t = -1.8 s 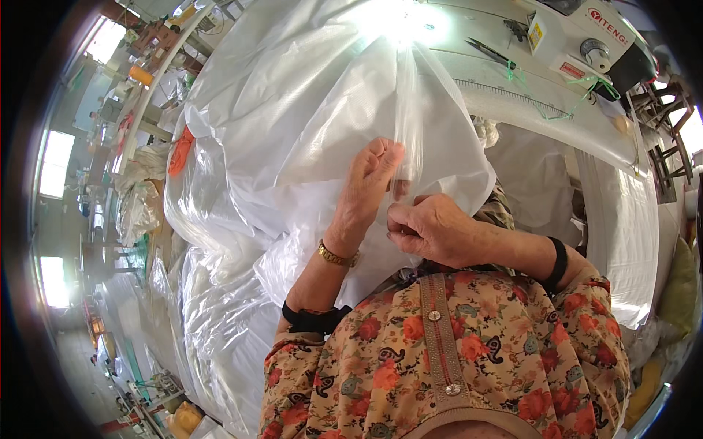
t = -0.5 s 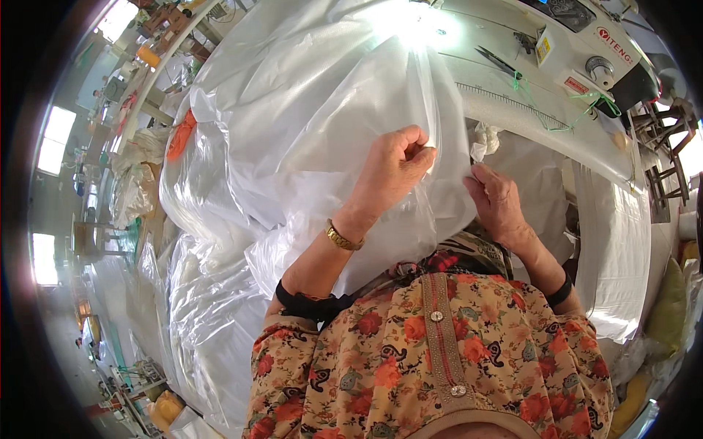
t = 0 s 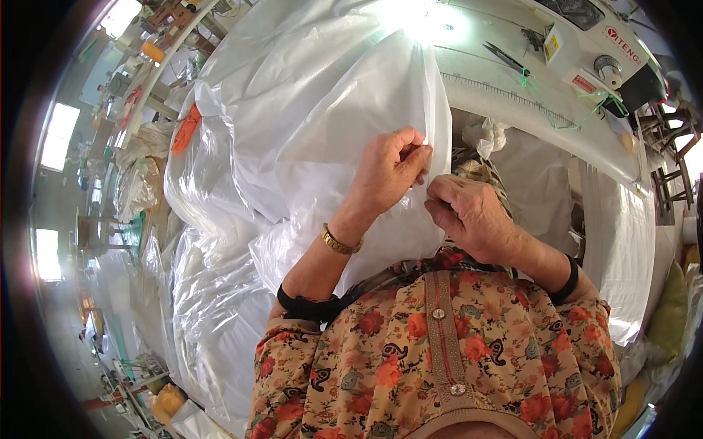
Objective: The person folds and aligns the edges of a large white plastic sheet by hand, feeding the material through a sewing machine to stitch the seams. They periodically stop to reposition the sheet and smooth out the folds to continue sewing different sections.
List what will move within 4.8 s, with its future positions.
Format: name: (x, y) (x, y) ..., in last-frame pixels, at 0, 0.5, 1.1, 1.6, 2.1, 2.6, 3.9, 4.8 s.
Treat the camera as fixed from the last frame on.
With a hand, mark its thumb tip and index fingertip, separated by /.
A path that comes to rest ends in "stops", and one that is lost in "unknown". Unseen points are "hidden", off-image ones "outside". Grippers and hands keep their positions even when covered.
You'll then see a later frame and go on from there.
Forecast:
large white plastic sheet: (319, 137) (321, 126) (308, 85) (310, 101) (314, 102) (314, 92) (310, 92) (305, 104)
left hand: (428, 148)/(427, 157) (411, 145)/(403, 155) (411, 147)/(394, 149) (407, 170)/(400, 175) (449, 157)/(440, 159) (438, 174)/(429, 176) (420, 112)/(414, 116) (438, 109)/(434, 111)
right hand: (431, 207)/(440, 202) (409, 220)/(413, 207) (352, 158)/(350, 153) (423, 65)/(434, 69) (423, 33)/(431, 34) (431, 62)/(434, 61) (427, 44)/(425, 45) (434, 56)/(442, 63)

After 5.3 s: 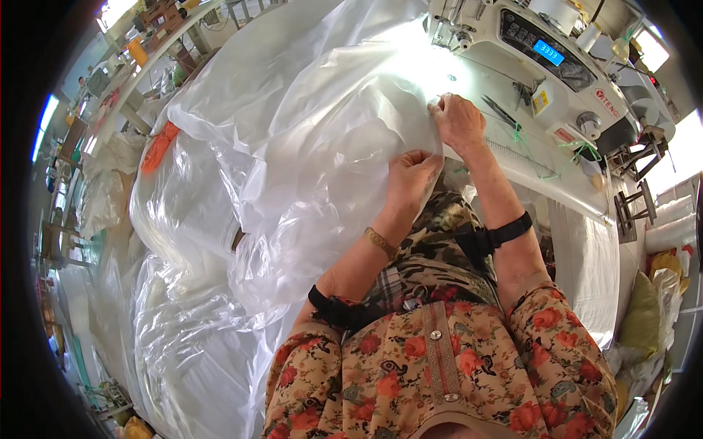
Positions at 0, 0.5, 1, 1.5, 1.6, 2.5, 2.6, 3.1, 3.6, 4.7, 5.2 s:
large white plastic sheet: (302, 148) (301, 148) (309, 140) (307, 137) (313, 134) (306, 118) (311, 114) (317, 102) (301, 88) (289, 119) (292, 119)
left hand: (441, 158)/(442, 163) (435, 153)/(431, 161) (440, 154)/(438, 161) (426, 167)/(421, 166) (436, 165)/(437, 151) (411, 117)/(429, 106) (417, 123)/(434, 109) (415, 113)/(426, 100) (401, 77)/(393, 79) (399, 101)/(405, 89) (402, 87)/(406, 89)
right hand: (431, 106)/(439, 110) (430, 100)/(440, 110) (430, 88)/(435, 89) (436, 126)/(439, 128) (433, 133)/(440, 135) (438, 161)/(436, 149) (440, 160)/(437, 146) (431, 148)/(429, 137) (403, 115)/(399, 112) (427, 102)/(429, 102) (430, 91)/(431, 89)

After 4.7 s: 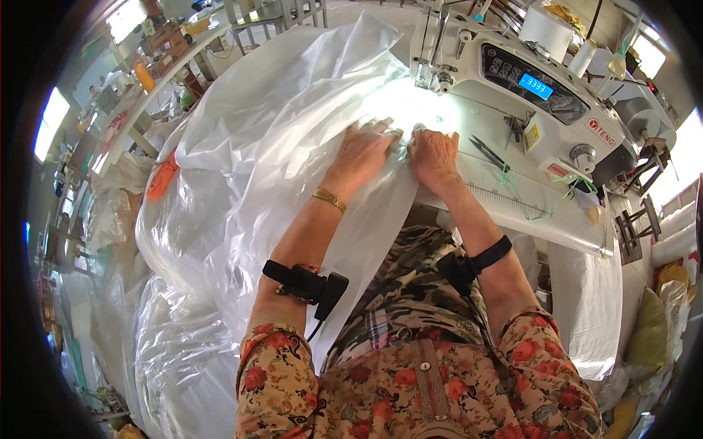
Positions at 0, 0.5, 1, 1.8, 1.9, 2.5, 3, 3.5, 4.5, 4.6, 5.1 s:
large white plastic sheet: (280, 165) (283, 163) (286, 152) (289, 147) (282, 149) (281, 150) (294, 148) (283, 232) (279, 203) (277, 207) (332, 236)
left hand: (386, 145)/(393, 132) (390, 129)/(395, 131) (390, 121)/(393, 123) (391, 111)/(385, 109) (387, 111)/(384, 112) (261, 85)/(268, 72) (300, 113)/(296, 115) (300, 336)/(294, 334) (317, 259)/(308, 237) (311, 255)/(301, 233) (270, 221)/(260, 197)
right hand: (415, 145)/(417, 144) (418, 133)/(420, 129) (420, 140)/(420, 127) (418, 139)/(418, 129) (416, 139)/(417, 129) (428, 144)/(423, 129) (428, 142)/(425, 127) (423, 137)/(420, 127) (357, 236)/(352, 221) (359, 253)/(353, 241) (447, 293)/(445, 281)

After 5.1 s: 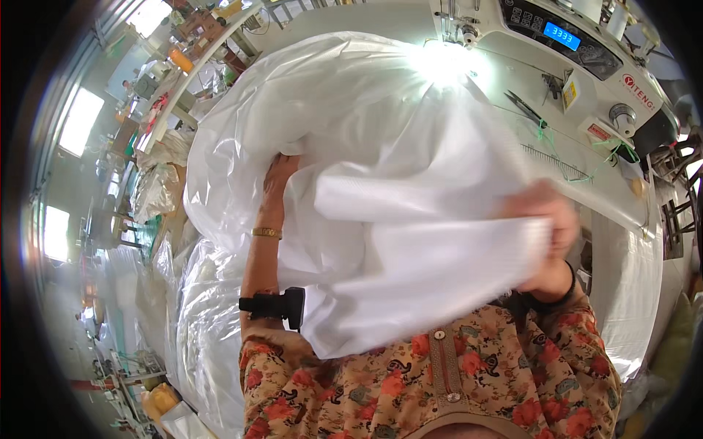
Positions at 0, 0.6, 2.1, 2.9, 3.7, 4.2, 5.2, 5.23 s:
large white plastic sheet: (362, 181) (348, 181) (339, 153) (333, 164) (329, 148) (285, 124) (305, 145) (300, 148)
left hand: (310, 173)/(301, 150) (300, 231)/(288, 218) (341, 184)/(336, 179) (346, 219)/(346, 217) (271, 193)/(268, 189) (274, 124)/(269, 113) (406, 257)/(421, 233) (431, 284)/(445, 263)
right hand: (465, 236)/(464, 223) (511, 258)/(515, 261) (537, 213)/(533, 234) (543, 217)/(538, 237) (501, 260)/(492, 251) (422, 269)/(413, 262) (405, 118)/(403, 124) (398, 130)/(399, 138)

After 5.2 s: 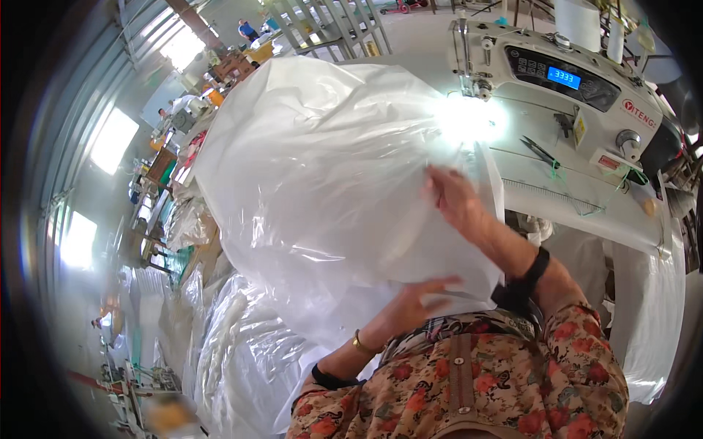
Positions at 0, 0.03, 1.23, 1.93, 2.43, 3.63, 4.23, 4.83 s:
large white plastic sheet: (341, 198) (337, 201) (356, 209) (384, 202) (382, 206) (401, 207) (379, 204) (379, 205)
left hand: (431, 296)/(445, 275) (453, 320)/(466, 301) (325, 150)/(323, 144) (371, 95)/(348, 97) (446, 265)/(447, 272) (443, 253)/(444, 262) (434, 248)/(436, 251) (439, 247)/(439, 251)
right hand: (429, 172)/(427, 178) (423, 183)/(424, 190) (508, 282)/(507, 294) (489, 285)/(489, 297) (470, 293)/(474, 295) (437, 317)/(437, 309) (506, 266)/(519, 258) (479, 271)/(487, 269)

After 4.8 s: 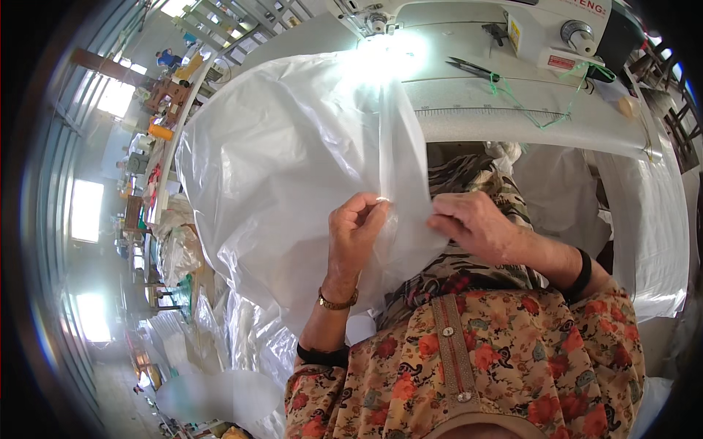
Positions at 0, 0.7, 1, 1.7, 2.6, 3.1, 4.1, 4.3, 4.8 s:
large white plastic sheet: (302, 181) (291, 175) (263, 147) (275, 186) (292, 208) (292, 210) (315, 199) (310, 197) (303, 192)
left hand: (383, 204)/(385, 208) (360, 204)/(361, 209) (298, 154)/(299, 159) (360, 227)/(360, 222) (370, 222)/(356, 200) (359, 210)/(353, 207) (419, 219)/(422, 196) (409, 219)/(412, 197) (401, 213)/(404, 193)
right hand: (432, 219)/(443, 214) (384, 202)/(393, 193) (321, 203)/(318, 198) (388, 89)/(372, 91) (390, 72)/(389, 69) (390, 67)/(389, 66) (403, 73)/(404, 56) (400, 74)/(402, 58) (395, 77)/(400, 64)

